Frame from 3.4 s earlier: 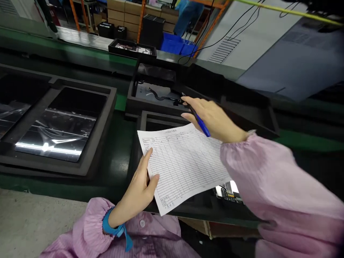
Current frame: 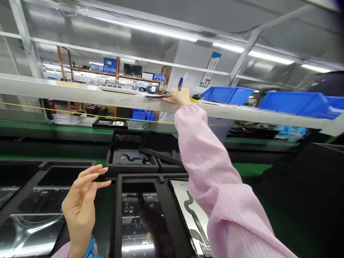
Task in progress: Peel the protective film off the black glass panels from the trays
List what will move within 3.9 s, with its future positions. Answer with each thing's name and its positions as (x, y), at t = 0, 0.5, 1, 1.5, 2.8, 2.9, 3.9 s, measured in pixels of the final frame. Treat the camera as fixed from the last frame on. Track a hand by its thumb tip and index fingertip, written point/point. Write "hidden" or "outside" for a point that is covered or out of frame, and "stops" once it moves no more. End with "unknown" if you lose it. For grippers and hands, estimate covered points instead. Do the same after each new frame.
printed paper form: (159, 140) (162, 100) (162, 100) (162, 100) hidden hidden hidden
empty black foam tray: (164, 148) (164, 148) (177, 153) (160, 147) (146, 151) stops
black glass panel: (142, 219) (142, 219) (142, 219) (142, 219) (152, 216) (154, 212) (195, 248)
clear protective film: (142, 219) (142, 219) (142, 219) (142, 219) (152, 216) (154, 212) hidden
left hand: (95, 181)/(100, 176) (109, 185)/(121, 184) outside/(160, 250) outside/(138, 252) (145, 251)/(123, 203) (144, 227)/(121, 197) outside/(167, 219)

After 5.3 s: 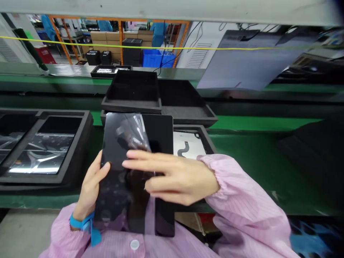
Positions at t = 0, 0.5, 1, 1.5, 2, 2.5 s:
black glass panel: (138, 174) (149, 177) (150, 172) (155, 170) (160, 167) (162, 165)
clear protective film: (131, 165) (149, 124) (154, 121) (159, 120) (166, 119) (170, 118)
left hand: (115, 161)/(114, 144) (115, 166)/(129, 144) (125, 198)/(133, 146) (128, 193)/(134, 146) (137, 194)/(121, 141) (137, 197)/(119, 143)
right hand: (153, 189)/(154, 190) (179, 130)/(182, 142) (191, 134)/(195, 146) (190, 133)/(192, 145) (194, 132)/(197, 144) (198, 133)/(201, 144)

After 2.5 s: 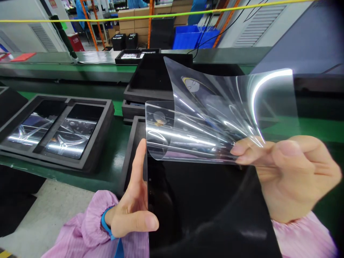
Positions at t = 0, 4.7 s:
black glass panel: (204, 186) (258, 229)
clear protective film: (223, 116) (328, 151)
left hand: (163, 221)/(140, 139) (171, 229)/(172, 161)
right hand: (273, 144)/(273, 161) outside

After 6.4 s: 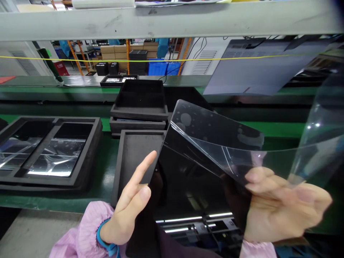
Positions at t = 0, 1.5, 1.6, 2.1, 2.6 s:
black glass panel: (202, 186) (192, 198) (193, 199) (189, 197) (188, 196)
clear protective film: (253, 154) hidden (187, 202) (193, 219) (189, 216)
left hand: (149, 184)/(151, 154) (164, 205)/(149, 156) (165, 206)/(152, 156) stops

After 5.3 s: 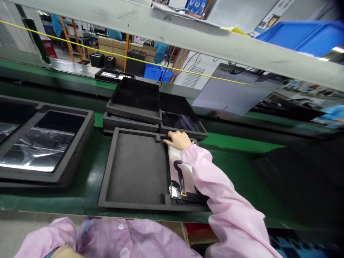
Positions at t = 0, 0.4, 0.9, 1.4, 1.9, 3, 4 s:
black glass panel: (184, 173) (183, 173) (209, 172) (158, 164) (110, 142) (164, 189) (160, 185)
clear protective film: hidden hidden (209, 172) (158, 164) (109, 142) (174, 210) (155, 209)
right hand: (165, 140)/(169, 138) (165, 144)/(168, 144) (207, 111)/(207, 122) (180, 123)/(167, 125) (141, 164)/(135, 156) (230, 201)/(211, 211) outside/(191, 249)

